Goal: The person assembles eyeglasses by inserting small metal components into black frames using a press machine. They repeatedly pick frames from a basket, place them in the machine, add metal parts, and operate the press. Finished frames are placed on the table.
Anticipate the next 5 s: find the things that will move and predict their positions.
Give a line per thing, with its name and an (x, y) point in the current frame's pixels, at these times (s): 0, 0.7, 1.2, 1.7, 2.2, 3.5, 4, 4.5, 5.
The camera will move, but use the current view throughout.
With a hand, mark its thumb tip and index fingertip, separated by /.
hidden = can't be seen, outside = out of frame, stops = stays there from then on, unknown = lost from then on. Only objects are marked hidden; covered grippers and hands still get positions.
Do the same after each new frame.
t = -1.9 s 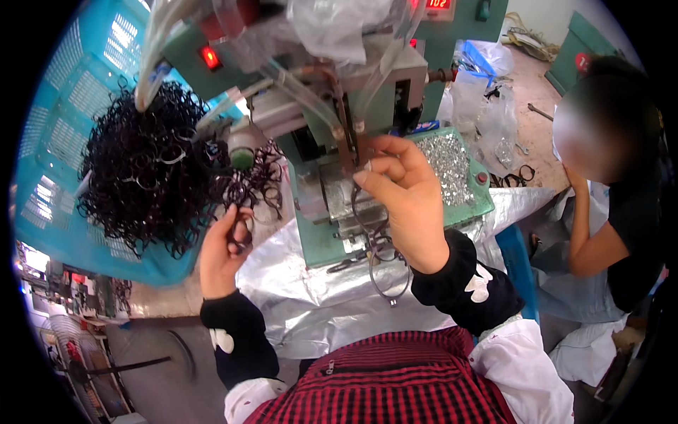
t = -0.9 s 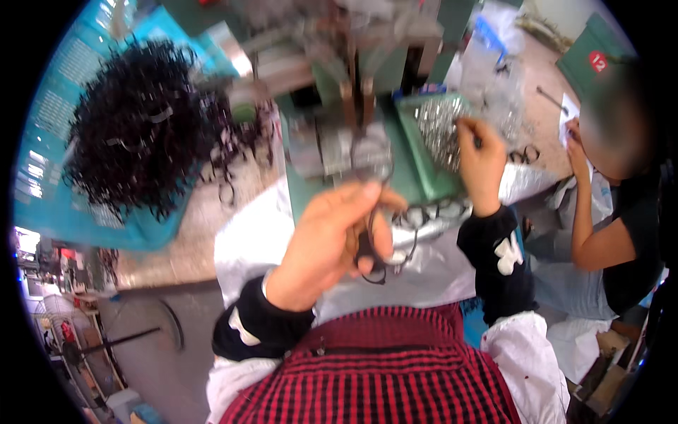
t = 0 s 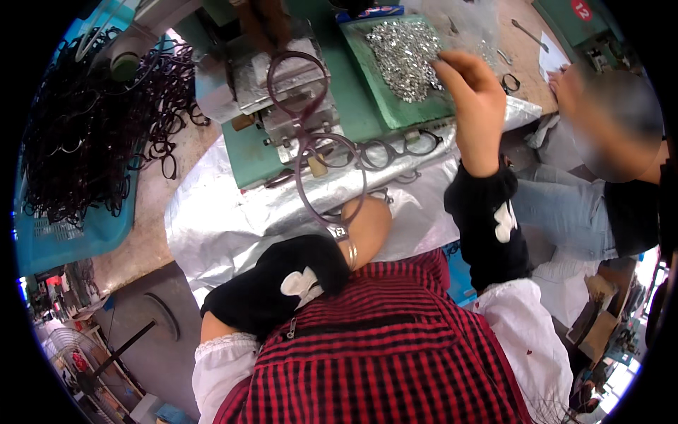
dark eyeglass frame: hidden (218, 227) (283, 149) (330, 138) (281, 143) (281, 143) hidden hidden hidden
dark eyeglass frame: hidden hidden hidden hidden hidden hidden (303, 114) (303, 140) (317, 132)
left hand: (373, 217)/(372, 216) (213, 246)/(202, 233) (249, 162)/(251, 150) (320, 167)/(325, 144) (151, 168)/(145, 153) (94, 63)/(95, 39) (294, 107)/(342, 131) (293, 172)/(311, 178) (184, 137)/(177, 140)
right hand: (441, 67)/(442, 56) (311, 51)/(325, 8) (332, 55)/(324, 6) (437, 102)/(447, 87) (395, 53)/(396, 46) (283, 48)/outside (419, 64)/(423, 56) (404, 51)/(401, 44) (385, 58)/(381, 46)

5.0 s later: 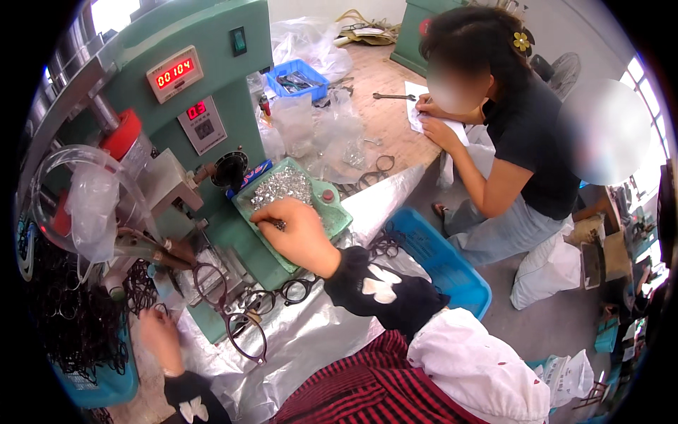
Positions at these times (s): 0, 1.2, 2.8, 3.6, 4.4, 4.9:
dark eyeglass frame: hidden (92, 340) hidden (284, 285) hidden hidden
dark eyeglass frame: hidden hidden hidden hidden (88, 291) (142, 315)
left hand: (158, 313)/(153, 316) (94, 327)/(103, 300) (147, 323)/(139, 321) (147, 323)/(135, 325) (84, 299)/(78, 282) (175, 331)/(164, 331)
right hand: (265, 222)/(259, 214) (198, 259)/(192, 219) (275, 228)/(276, 217) (281, 221)/(282, 214) (199, 263)/(194, 230) (233, 291)/(205, 246)

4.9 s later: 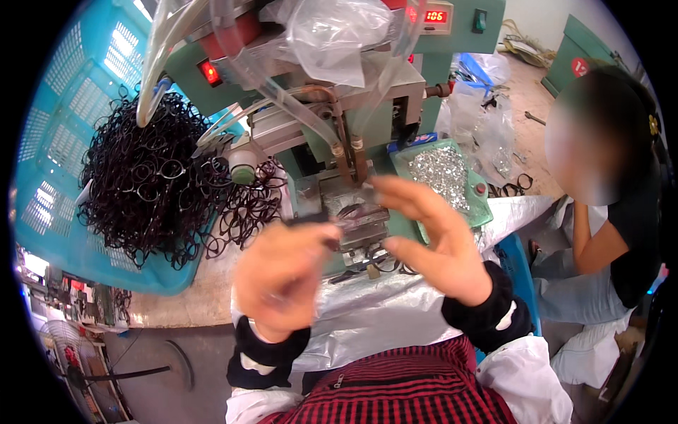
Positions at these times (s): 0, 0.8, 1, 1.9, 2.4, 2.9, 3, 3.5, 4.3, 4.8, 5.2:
dark eyeglass frame: (318, 228) (383, 256) (379, 257) (379, 257) (379, 257) hidden hidden hidden hidden hidden hidden
dark eyeglass frame: hidden hidden hidden (230, 236) (239, 235) (292, 244) (305, 246) (380, 255) stops
left hand: (322, 257)/(316, 253) (348, 276)/(356, 266) (248, 248)/(239, 232) (212, 238)/(225, 240) (226, 235)/(225, 222) (367, 272)/(367, 270) (368, 269)/(373, 268) (382, 259)/(386, 258) (305, 302)/(306, 303) (267, 214)/(253, 223) (228, 237)/(221, 240)
right hand: (391, 239)/(386, 185) (429, 192)/(434, 184) (430, 193)/(429, 185) (437, 207)/(438, 200) (372, 192)/(379, 156) (391, 219)/(390, 175) (431, 210)/(437, 182) (439, 198)/(441, 197) (445, 191)/(444, 184) (436, 201)/(437, 192) (425, 224)/(424, 208)

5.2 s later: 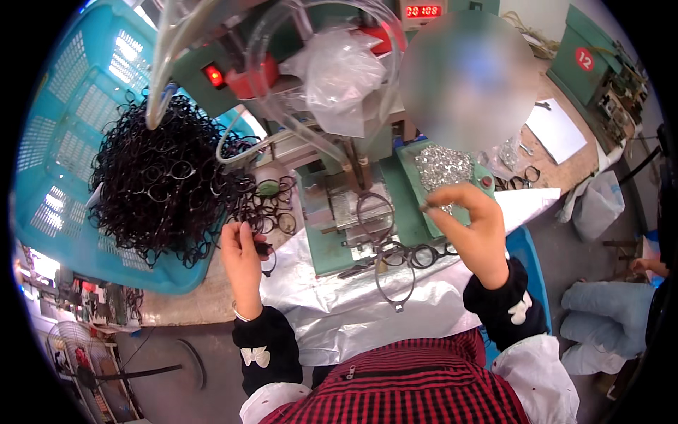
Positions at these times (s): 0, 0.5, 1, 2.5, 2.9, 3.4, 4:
dark eyeglass frame: (263, 250) (250, 217) (288, 221) (391, 243) stops
left hand: (246, 229)/(239, 231) (236, 221)/(234, 213) (300, 222)/(283, 209) (389, 251)/(399, 246) (396, 283)/(398, 269) (230, 219)/(232, 213) (252, 211)/(249, 210)
right hand: (435, 214)/(434, 199) (383, 184)/(391, 150) (376, 184)/(381, 150) (496, 171)/(501, 154) (488, 179)/(491, 176) (457, 166)/(458, 162) (425, 191)/(422, 175)

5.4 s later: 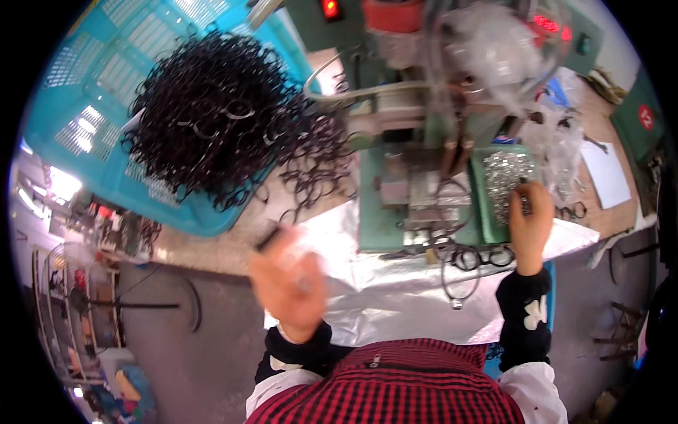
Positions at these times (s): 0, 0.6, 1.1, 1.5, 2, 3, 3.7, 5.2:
dark eyeglass frame: hidden hidden (315, 184) (299, 140) (351, 120) (456, 241) (456, 241) hidden
dark eyeglass frame: hidden hidden hidden hidden hidden hidden (282, 191) (450, 250)
left hand: (313, 246)/(312, 241) (274, 166)/(274, 158) (320, 187)/(315, 176) (336, 158)/(327, 137) (362, 148)/(346, 127) (272, 248)/(263, 241) (279, 185)/(276, 186) (449, 264)/(457, 256)
right hand: (516, 197)/(522, 194) (538, 212)/(541, 203) (465, 176)/(473, 147) (453, 175)/(464, 141) (458, 179)/(470, 141) (520, 195)/(524, 195) (536, 234)/(539, 224) (496, 177)/(497, 168)

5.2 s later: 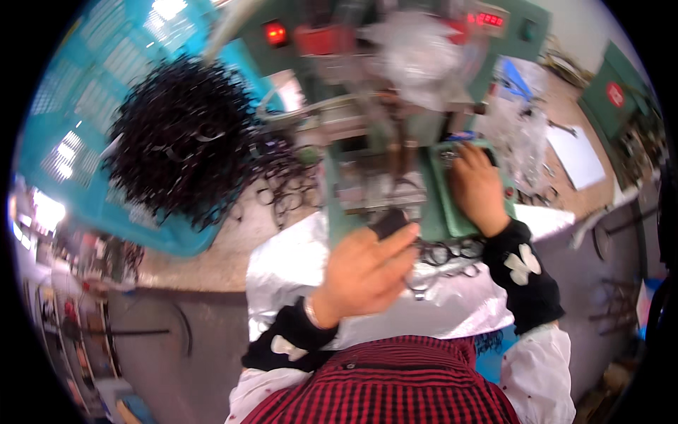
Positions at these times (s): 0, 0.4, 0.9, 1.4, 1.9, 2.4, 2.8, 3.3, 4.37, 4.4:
dark eyeglass frame: hidden hidden (270, 203) (302, 225) (413, 283) (413, 234) stops
dark eyeglass frame: hidden hidden hidden hidden hidden hidden hidden (282, 201) (424, 234) (420, 244)
left hand: (412, 258)/(417, 250) (209, 199)/(206, 193) (265, 189)/(259, 194) (301, 209)/(306, 211) (404, 233)/(413, 241) (412, 216)/(428, 236) (244, 258)/(242, 247) (280, 215)/(281, 205) (396, 259)/(412, 252) (402, 252)/(418, 253)
right hand: (459, 174)/(459, 165) (476, 174)/(479, 168) (497, 215)/(498, 206) (414, 176)/(426, 145) (431, 180)/(439, 143) (461, 168)/(463, 159) (479, 179)/(479, 174) (505, 209)/(505, 201) (437, 185)/(439, 159) (445, 181)/(445, 160)

